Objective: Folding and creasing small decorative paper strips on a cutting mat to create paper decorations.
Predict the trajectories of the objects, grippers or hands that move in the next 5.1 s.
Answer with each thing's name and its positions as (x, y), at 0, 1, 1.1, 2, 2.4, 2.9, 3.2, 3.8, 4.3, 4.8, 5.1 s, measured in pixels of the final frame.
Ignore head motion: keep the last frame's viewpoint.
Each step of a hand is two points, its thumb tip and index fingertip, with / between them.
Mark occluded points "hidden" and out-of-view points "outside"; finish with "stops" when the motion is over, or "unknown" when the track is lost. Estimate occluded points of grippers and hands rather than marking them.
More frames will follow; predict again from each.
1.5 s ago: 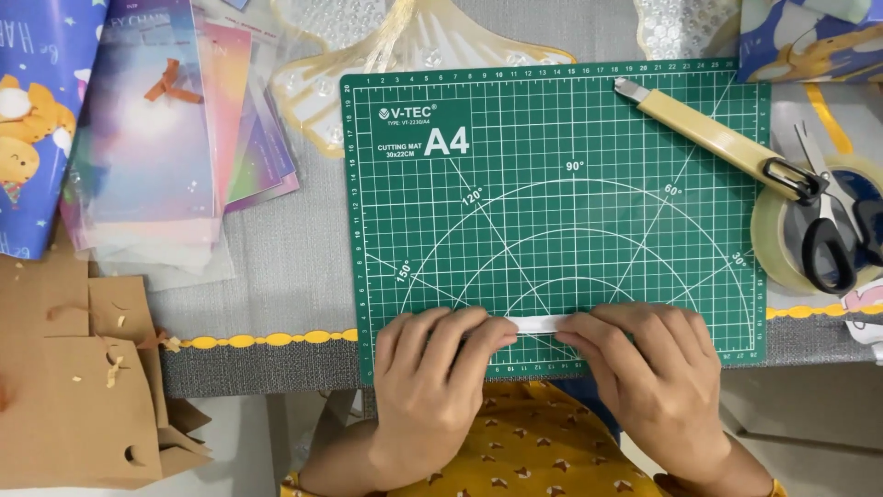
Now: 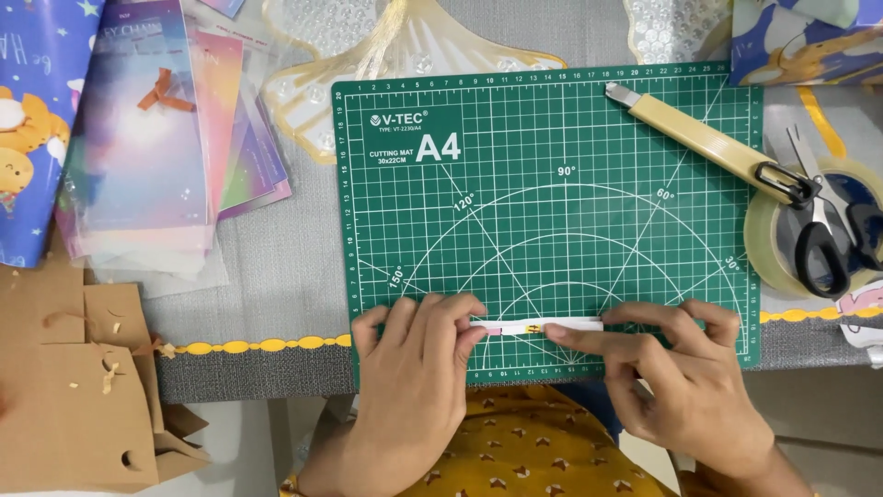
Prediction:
folded white patterned paper strip: (535, 326) (519, 327) (517, 326) (527, 356) (551, 343) (539, 329) (542, 331) (531, 331) (525, 327) stops
left hand: (476, 329)/(477, 315) (388, 370)/(458, 325) (359, 368)/(440, 316) (546, 382)/(529, 362) (544, 351)/(557, 345) (512, 343)/(519, 330) (529, 344)/(533, 331) (516, 331)/(493, 337) (486, 311)/(468, 325) (486, 310)/(458, 324) (465, 316)/(472, 319)
right hand: (617, 338)/(570, 329) (650, 347)/(636, 353) (636, 347)/(637, 356) (560, 365)/(581, 357) (574, 376)/(594, 366) (587, 340)/(563, 329) (551, 340)/(562, 323) (559, 334)/(564, 325) (592, 331)/(642, 309) (585, 333)/(621, 309) (581, 328)/(599, 293)

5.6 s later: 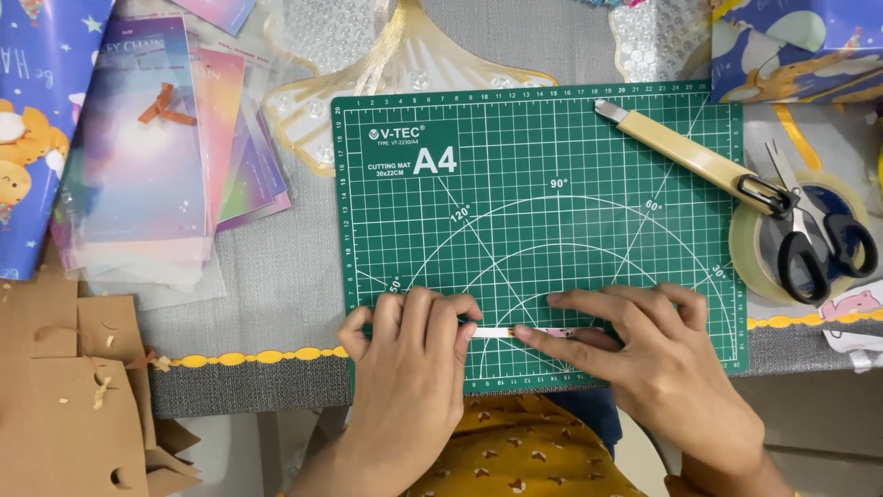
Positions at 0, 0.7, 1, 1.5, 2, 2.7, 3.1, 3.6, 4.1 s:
folded white patterned paper strip: (516, 333) (526, 338) (519, 339) (534, 340) (534, 309) (561, 324) (569, 336) (554, 361) (566, 383)
left hand: (462, 327)/(471, 321) (470, 341)/(554, 319) (437, 343)/(498, 309) (531, 344)/(550, 313) (520, 331)/(516, 311) (545, 343)/(567, 312) (558, 352)/(552, 343) (537, 350)/(547, 328) (536, 386)/(546, 366)
right hand: (591, 324)/(524, 324) (607, 346)/(594, 325) (666, 335)/(596, 323) (667, 342)/(602, 322) (656, 379)/(682, 392) (676, 339)/(616, 328) (581, 333)/(643, 271) (576, 399)/(572, 384) (580, 392)/(594, 389)

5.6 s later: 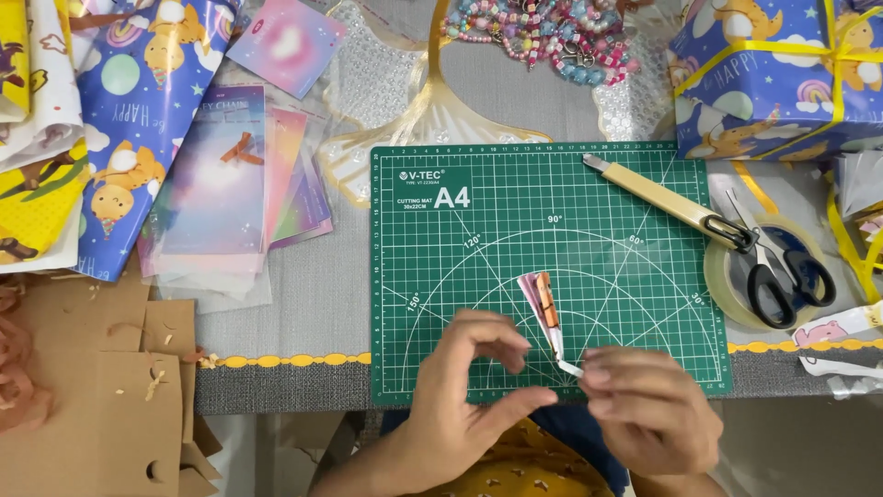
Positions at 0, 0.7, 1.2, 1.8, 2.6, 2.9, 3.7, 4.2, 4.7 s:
folded white patterned paper strip: (550, 329) (551, 354) (572, 354) (574, 355) (563, 369) (561, 357) (551, 350) (546, 358) (557, 362)
left hand: (550, 395)/(522, 343) (536, 359)/(548, 340) (539, 367)/(554, 349) (547, 366)/(554, 348) (535, 379)/(558, 357) (548, 368)/(543, 339) (538, 359)/(535, 335) (525, 363)/(522, 349) (530, 381)/(524, 363)
right hand: (583, 401)/(598, 401) outside/(549, 412) (576, 369)/(594, 371) (570, 370)/(600, 367) (575, 370)/(601, 364) (579, 364)/(608, 351) (579, 353)/(608, 337) (585, 361)/(628, 345) (581, 362)/(614, 338)

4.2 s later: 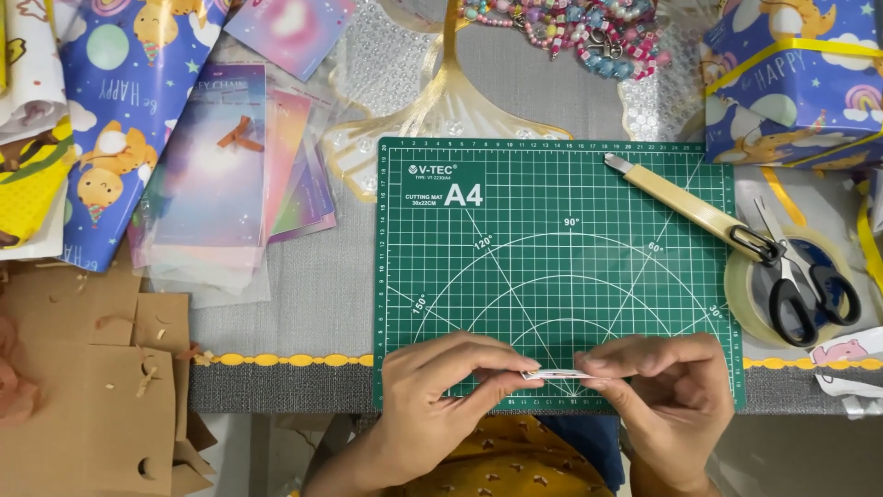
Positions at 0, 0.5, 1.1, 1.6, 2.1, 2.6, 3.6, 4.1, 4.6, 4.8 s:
folded white patterned paper strip: (557, 374) (569, 379) (568, 376) (570, 379) (572, 379) (573, 380) (528, 401) (555, 348) (540, 342) (547, 345)
left hand: (536, 380)/(534, 366) (541, 401)/(536, 383) (537, 386)/(539, 370) (533, 390)/(537, 381) (529, 392)/(533, 388) (538, 396)/(538, 387) (511, 380)/(507, 406) (541, 352)/(545, 341) (532, 345)/(525, 336) (529, 347)/(525, 342)
right hand: (596, 376)/(643, 363) (592, 377)/(628, 354) (596, 380)/(627, 371) (593, 384)/(622, 376) (566, 391)/(576, 356) (557, 404)/(574, 354) (529, 395)/(528, 391) (563, 342)/(560, 342) (576, 334)/(555, 327) (599, 326)/(572, 330)

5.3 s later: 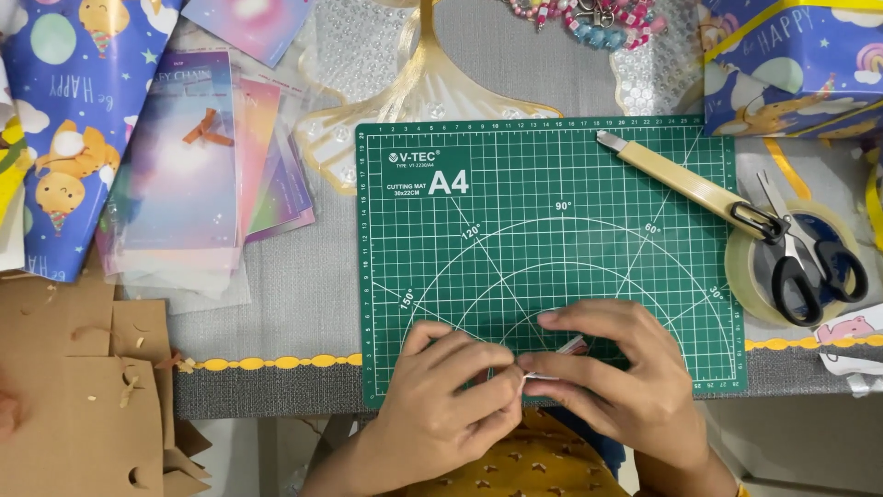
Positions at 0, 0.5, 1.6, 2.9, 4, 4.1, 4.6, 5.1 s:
folded white patterned paper strip: (552, 360) (542, 358) (532, 348) (531, 348) (524, 351) (529, 355) (542, 406) (607, 426)
left hand: (520, 376)/(513, 387) (526, 362)/(518, 367) (512, 363)/(514, 335) (516, 365)/(523, 357) (518, 358)/(518, 317) (508, 353)/(510, 349) (521, 394)/(529, 374) (571, 422)/(584, 410)
right hand: (532, 383)/(528, 355) (568, 330)/(561, 345) (612, 344)/(587, 339) (562, 353)/(564, 326) (544, 357)/(559, 346) (544, 356)/(559, 346) (525, 419)/(541, 396) (610, 440)/(609, 412)

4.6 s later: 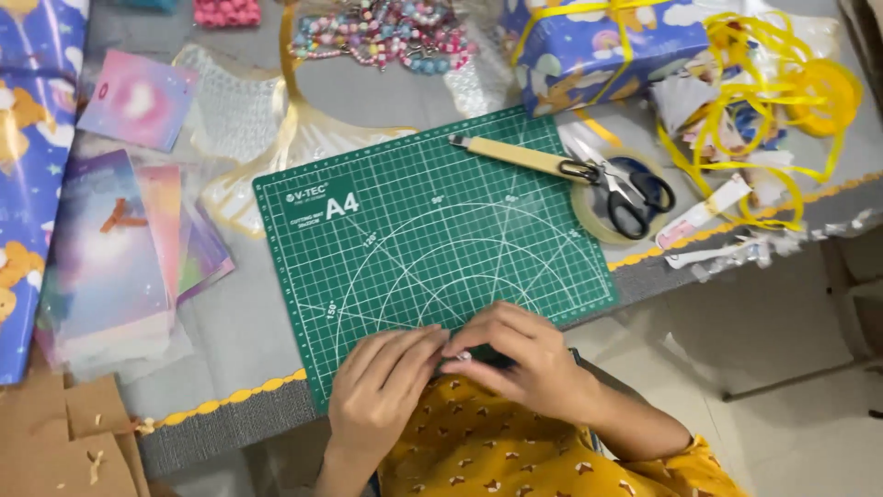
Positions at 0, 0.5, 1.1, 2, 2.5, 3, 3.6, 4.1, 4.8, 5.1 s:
folded white patterned paper strip: (457, 356) (495, 349) hidden hidden hidden hidden hidden hidden hidden hidden
blue-purple keychain backing card: (108, 242) (108, 242) (108, 242) (108, 242) (108, 242) (108, 242) (161, 242) (136, 238) outside (438, 290)
clear plastic sleeve: (112, 260) (112, 260) (112, 260) (112, 260) (112, 260) (152, 262) (195, 258) (195, 258) (145, 57) (348, 71)
left hand: (443, 353)/(442, 334) (476, 359)/(482, 346) (393, 329)/(388, 290) (267, 345)/(246, 327) (195, 305)/(124, 284) (221, 313)/(205, 311) (68, 164)/(101, 150) (79, 141)/(80, 138) unknown
right hand: (444, 370)/(450, 346) (487, 354)/(485, 335) (795, 115)/(835, 104) unknown

